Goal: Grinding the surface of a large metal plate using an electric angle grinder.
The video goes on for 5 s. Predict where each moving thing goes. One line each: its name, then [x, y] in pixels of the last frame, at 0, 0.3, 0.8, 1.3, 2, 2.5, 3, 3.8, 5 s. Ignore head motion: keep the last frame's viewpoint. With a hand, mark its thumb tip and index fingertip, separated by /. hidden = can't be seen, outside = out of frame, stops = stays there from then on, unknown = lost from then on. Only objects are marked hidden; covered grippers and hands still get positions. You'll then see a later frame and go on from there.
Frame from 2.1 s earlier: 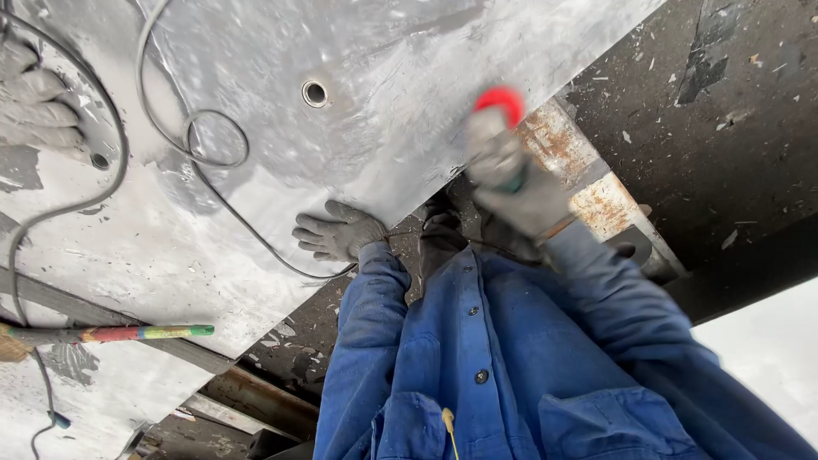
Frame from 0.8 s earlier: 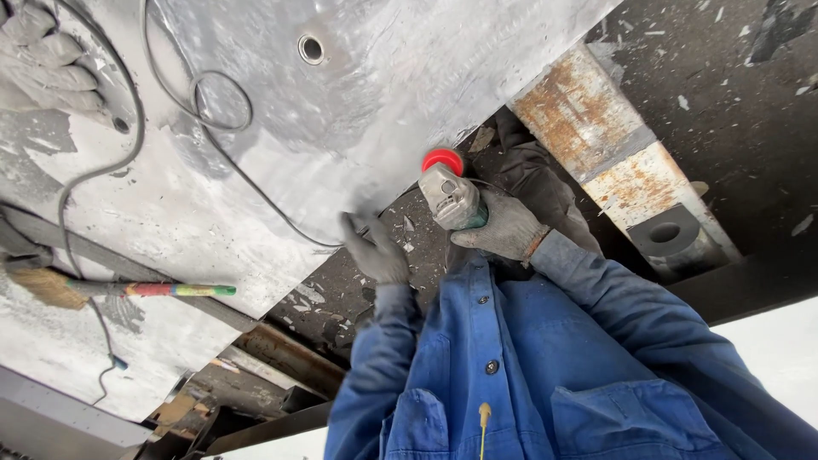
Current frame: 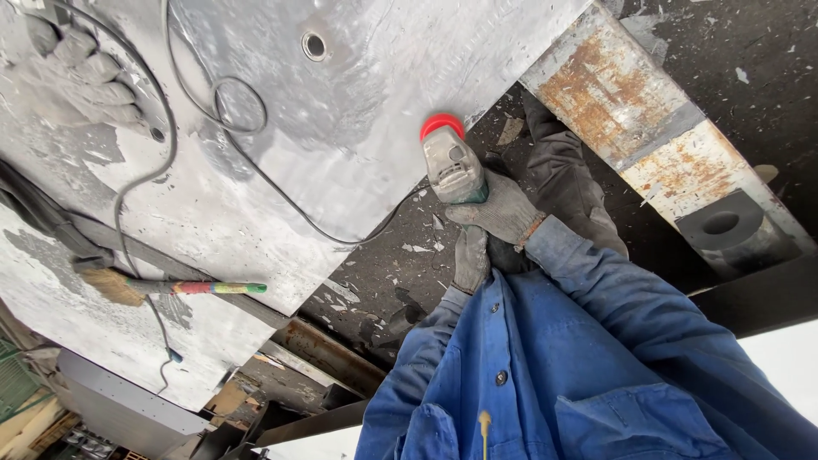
angle grinder with red disc: [455, 172] [457, 173] [468, 166] [461, 168] [470, 157] [495, 118] [480, 96] [518, 37] outside
left hand: [480, 222]/[486, 219] [484, 226]/[484, 218] [486, 224]/[481, 213] [479, 223]/[478, 213] [484, 215]/[479, 212] [503, 185]/[497, 184] [491, 160]/[495, 163] [512, 115]/[511, 124] [533, 36]/[513, 60]
right hand: [444, 213]/[462, 183] [451, 216]/[463, 187] [454, 212]/[465, 187] [450, 211]/[461, 187] [454, 202]/[467, 179] [471, 151]/[493, 136] [471, 130]/[486, 115] [496, 63]/[527, 58] outside

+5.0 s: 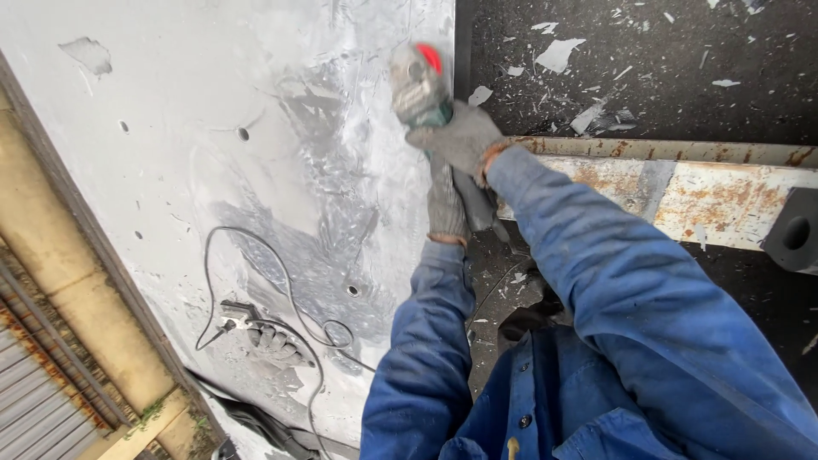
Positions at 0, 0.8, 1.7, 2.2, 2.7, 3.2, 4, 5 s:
angle grinder with red disc: [423, 97] [431, 143] [428, 295] [487, 286] [567, 192] [506, 199] [569, 244] [499, 330]
black power cord: [330, 345] [330, 345] [330, 345] [330, 345] [330, 345] [354, 349] outside [364, 458]
extension socket box: [238, 314] [238, 314] [238, 314] [238, 314] [238, 314] [238, 314] [238, 314] [279, 393]
spare grey work gloves: [275, 348] [275, 348] [275, 348] [275, 348] [275, 348] [275, 348] [275, 348] [200, 452]
left hand: [464, 168]/[466, 180] [475, 197]/[487, 195] [438, 313]/[461, 297] [396, 348]/[384, 347] [372, 376]/[377, 368] [432, 365]/[440, 356] outside [322, 459]/outside
right hand: [401, 142]/[422, 125] [425, 194]/[438, 165] [417, 324]/[436, 295] [476, 305]/[493, 290] [525, 199]/[559, 166] [490, 211]/[519, 180] [555, 265]/[555, 225] [502, 364]/[515, 322]

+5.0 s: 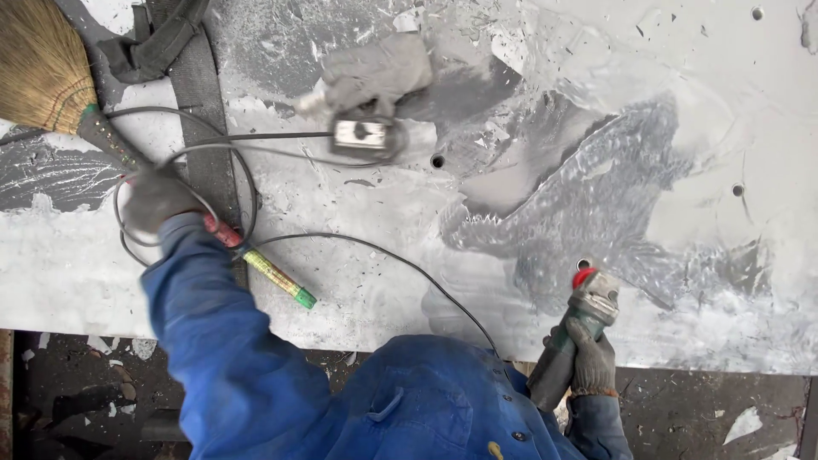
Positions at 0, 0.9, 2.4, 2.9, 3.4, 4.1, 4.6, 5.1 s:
angle grinder with red disc: [588, 314] [519, 269] [501, 252] stops
black power cord: [253, 236] [359, 303] stops
extension socket box: [363, 135] [289, 168] hidden hidden hidden hidden hidden hidden
left hand: [160, 170]/[157, 192] [494, 315]/[478, 301] [518, 260]/[518, 268] [513, 257]/[517, 267] [517, 262]/[522, 266] [518, 263]/[522, 264] [519, 265]/[523, 271] [512, 261]/[515, 262]
right hand: [572, 325]/[573, 321] [501, 284]/[519, 278] unknown

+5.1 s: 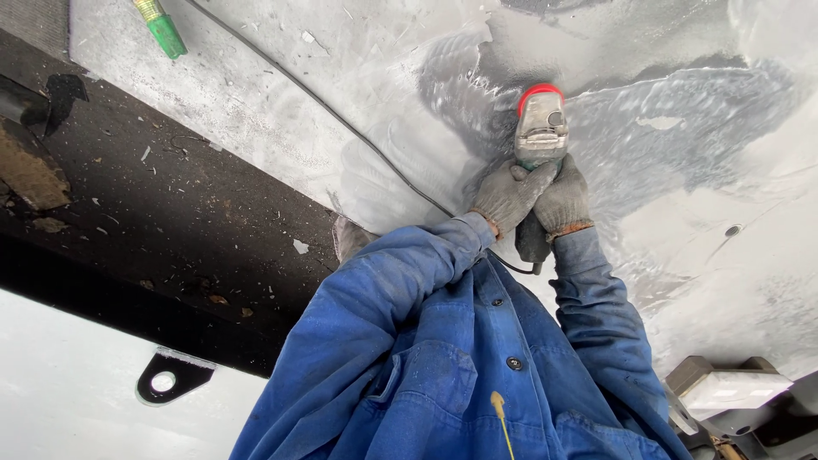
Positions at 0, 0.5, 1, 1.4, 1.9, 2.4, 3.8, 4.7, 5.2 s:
angle grinder with red disc: [539, 141] [544, 135] [539, 130] [535, 128] [532, 126] [525, 115] [533, 141] [511, 127] [508, 118]
left hand: [549, 164]/[537, 163] [555, 168]/[545, 166] [552, 161]/[540, 156] [557, 154]/[534, 156] [553, 152]/[531, 157] [548, 137]/[525, 146] [548, 170]/[529, 178] [528, 150]/[516, 153] [509, 140]/[514, 148]

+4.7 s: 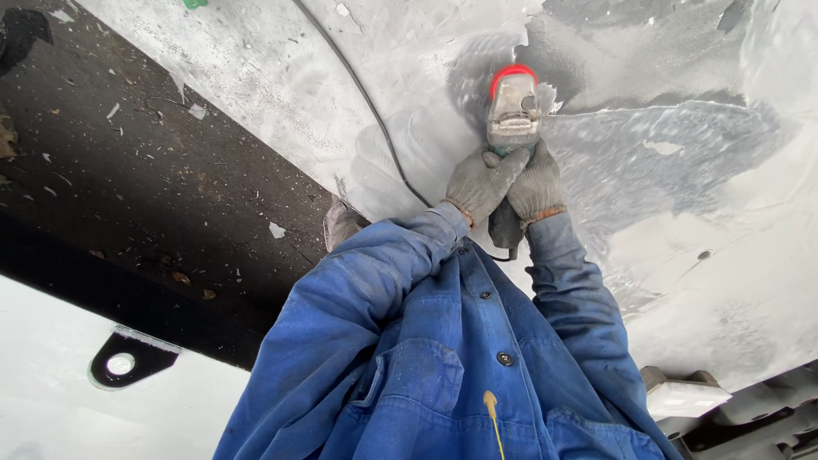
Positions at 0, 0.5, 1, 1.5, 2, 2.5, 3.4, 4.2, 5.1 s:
angle grinder with red disc: [513, 125] [511, 115] [519, 115] [523, 111] [533, 138] [525, 100] [533, 99] [544, 117] [544, 96]
left hand: [529, 151]/[513, 153] [513, 139]/[512, 147] [534, 145]/[511, 145] [535, 144]/[514, 145] [535, 168]/[518, 164] [538, 135]/[516, 134] [546, 133]/[524, 151] [559, 155]/[538, 147] [554, 132]/[532, 149]
right hand: [508, 140]/[518, 144] [506, 137]/[517, 142] [505, 133]/[516, 138] [505, 132]/[518, 137] [505, 153]/[519, 156] [503, 122]/[518, 127] unknown

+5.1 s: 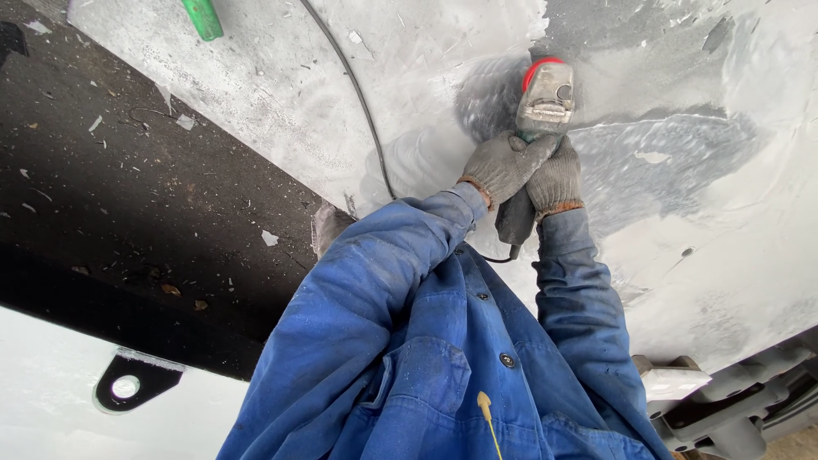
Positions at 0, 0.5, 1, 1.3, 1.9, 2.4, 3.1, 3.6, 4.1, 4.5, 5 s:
angle grinder with red disc: [543, 112] [547, 108] [549, 101] [551, 95] [552, 84] [554, 84] [560, 119] [555, 105] [563, 134] [563, 121] [564, 121]
left hand: [554, 148]/[531, 162] [552, 142]/[532, 152] [561, 137]/[534, 148] [554, 132]/[538, 130] [567, 120]/[542, 119] [565, 116]/[538, 143] [568, 152]/[550, 148] [567, 137]/[538, 144] [572, 164]/[546, 181] [573, 152]/[552, 160] [571, 152]/[549, 158]

